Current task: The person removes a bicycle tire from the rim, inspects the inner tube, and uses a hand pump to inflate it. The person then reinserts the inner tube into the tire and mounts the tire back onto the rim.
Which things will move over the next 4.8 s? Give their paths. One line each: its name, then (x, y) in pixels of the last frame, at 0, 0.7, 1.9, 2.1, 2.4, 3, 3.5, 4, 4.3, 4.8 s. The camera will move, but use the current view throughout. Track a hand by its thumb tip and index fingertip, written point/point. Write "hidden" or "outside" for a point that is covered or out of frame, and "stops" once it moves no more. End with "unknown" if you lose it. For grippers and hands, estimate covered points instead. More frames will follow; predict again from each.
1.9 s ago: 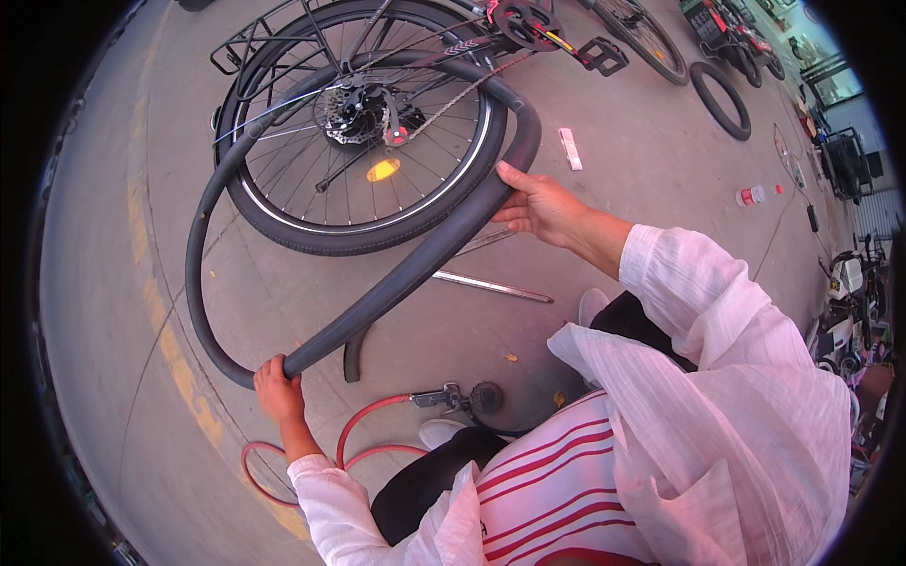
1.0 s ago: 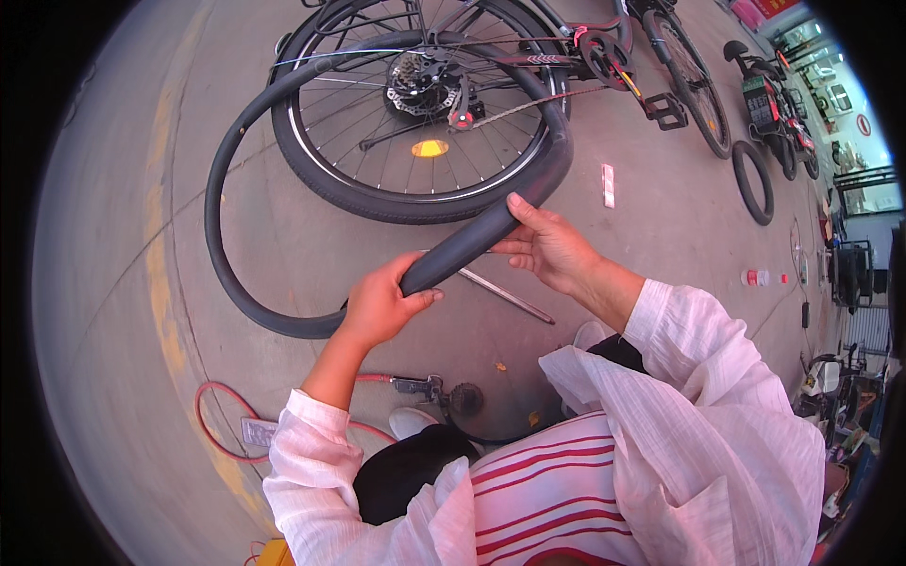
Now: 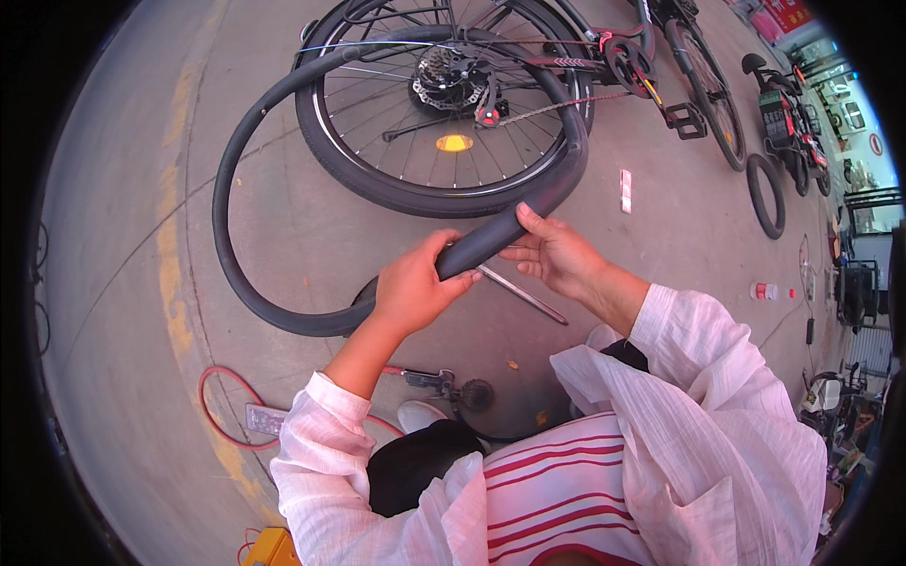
black rubber inner tube: (481, 243) (494, 247) (501, 246) (501, 246) (494, 253) (494, 251) (492, 251) (489, 257) (492, 264) (492, 269)
right hand: (524, 203)/(507, 227) (539, 207)/(523, 230) (506, 259)/(497, 260) (511, 244)/(497, 260) (535, 209)/(520, 232) (537, 209)/(520, 235) (536, 211)/(522, 233) (530, 218)/(518, 239) (526, 229)/(520, 245) (527, 232)/(519, 248)

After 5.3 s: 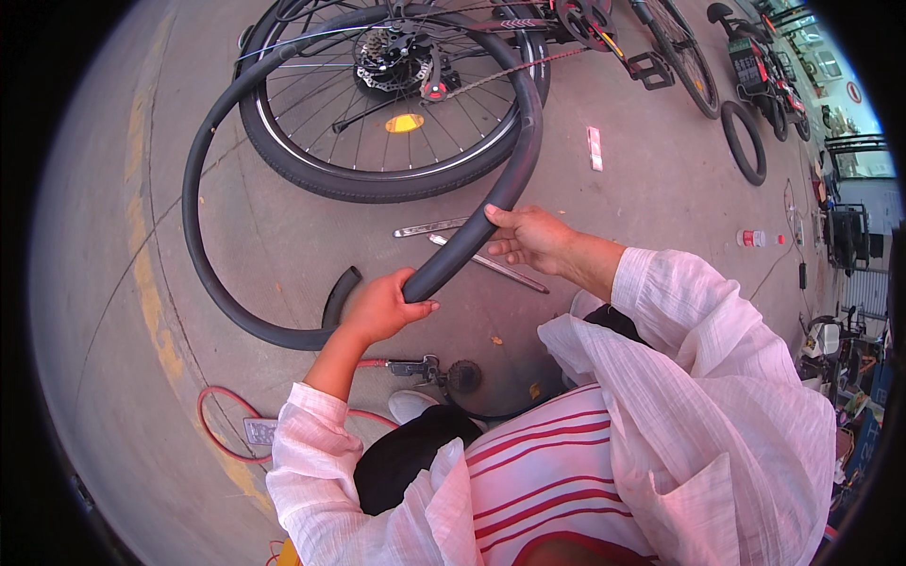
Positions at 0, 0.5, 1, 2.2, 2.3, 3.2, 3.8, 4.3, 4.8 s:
left hand: (437, 308)/(417, 293) (436, 308)/(417, 291) (432, 306)/(414, 289) (422, 295)/(401, 281) (422, 295)/(400, 282) (421, 297)/(398, 285) (420, 298)/(398, 286) (435, 299)/(414, 286) (426, 302)/(406, 286)
right hand: (485, 208)/(480, 227) (490, 222)/(488, 238) (489, 226)/(485, 240) (476, 341)/(479, 342) (476, 339)/(480, 340) (477, 334)/(481, 336) (475, 333)/(480, 336) (496, 349)/(497, 346) (517, 385)/(516, 358)

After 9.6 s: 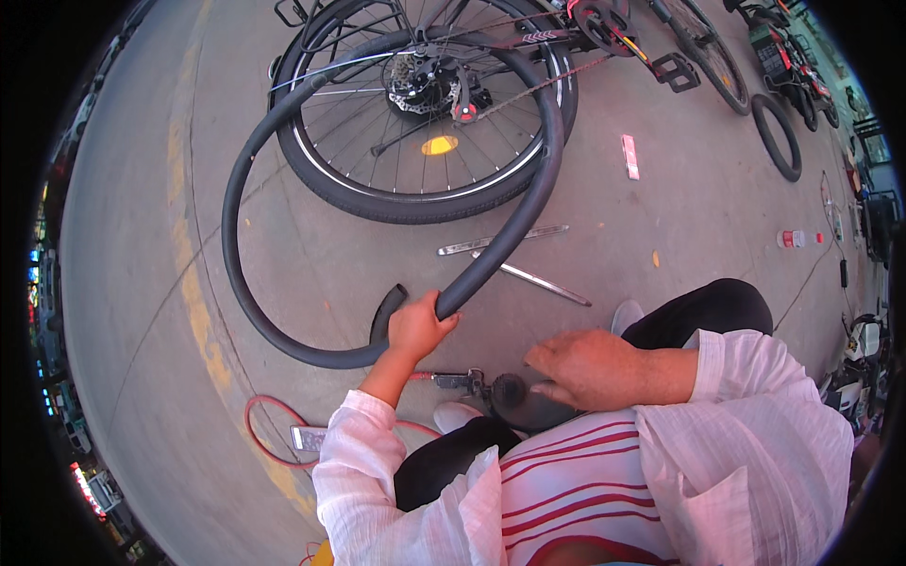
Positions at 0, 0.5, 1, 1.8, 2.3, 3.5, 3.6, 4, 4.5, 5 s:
black rubber inner tube: (487, 263) (484, 260) (486, 262) (492, 273) (485, 290) stops
left hand: (458, 316)/(437, 305) (453, 312)/(432, 299) (456, 313)/(435, 299) (461, 331)/(445, 311) (429, 349)/(418, 332) (421, 355)/(411, 339) stops

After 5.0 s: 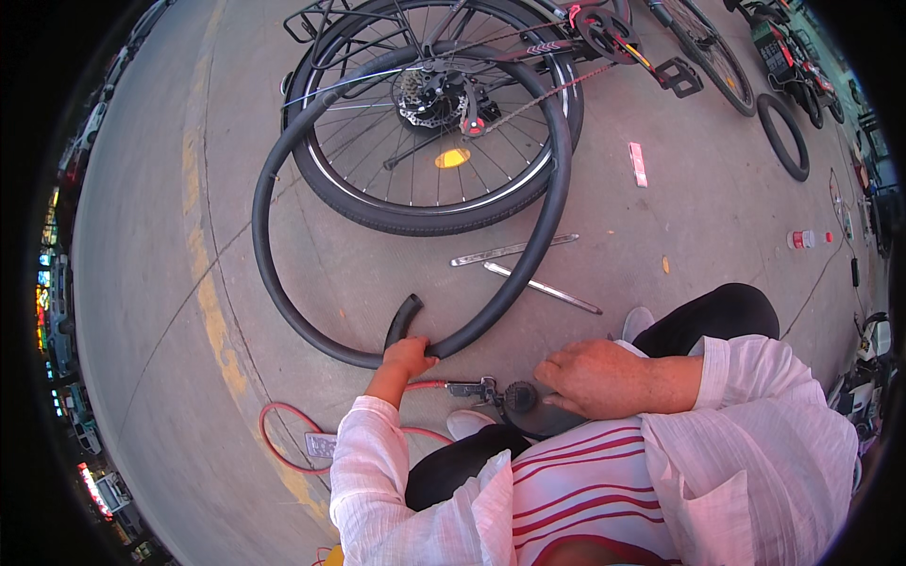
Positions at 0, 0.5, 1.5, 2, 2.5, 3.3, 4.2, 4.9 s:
black rubber inner tube: (497, 306) (497, 306) (491, 310) (536, 320) (589, 244) (541, 301) (450, 310) (362, 267)
left hand: (437, 362)/(426, 347) (436, 361)/(427, 346) (431, 369)/(422, 349) (464, 390)/(458, 372) (562, 345)/(547, 334) (393, 191)/(369, 179) (351, 250)/(362, 255) (396, 281)/(390, 275)
right hand: (556, 402)/(554, 379) (556, 403)/(554, 379) (584, 315)/(578, 299) (556, 207)/(565, 204) (559, 125)/(574, 113) (586, 202)/(595, 170) (607, 170)/(625, 160) (405, 273)/(409, 272)

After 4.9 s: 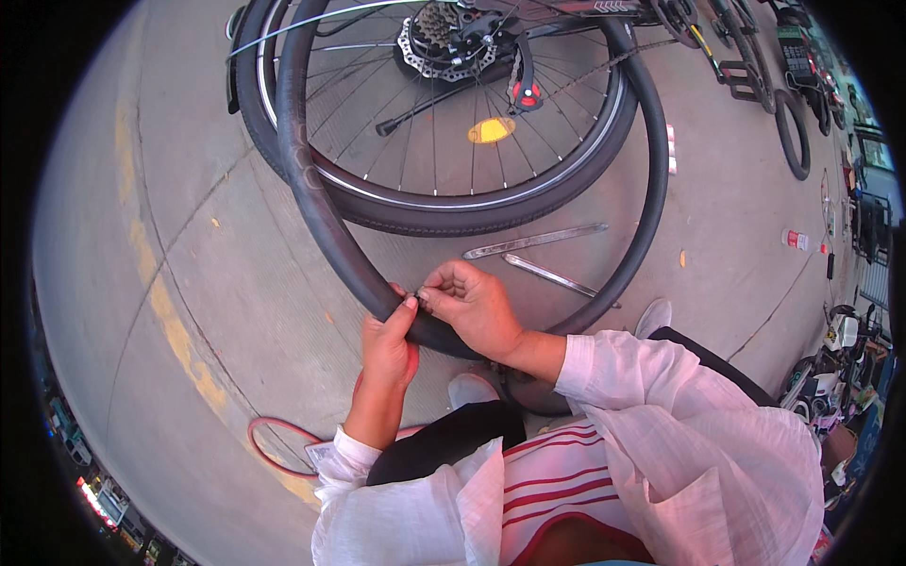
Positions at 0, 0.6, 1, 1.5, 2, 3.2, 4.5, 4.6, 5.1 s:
left hand: (412, 300)/(403, 292) (416, 305)/(407, 295) (418, 306)/(409, 296) (421, 306)/(409, 298) (422, 309)/(414, 299) (426, 310)/(415, 301) (388, 292)/(415, 313) stops
right hand: (425, 292)/(429, 288) (427, 294)/(431, 293) (429, 296)/(433, 295) (431, 299)/(434, 301) (433, 304)/(436, 302) (435, 305)/(440, 306) (433, 322)/(418, 325) stops

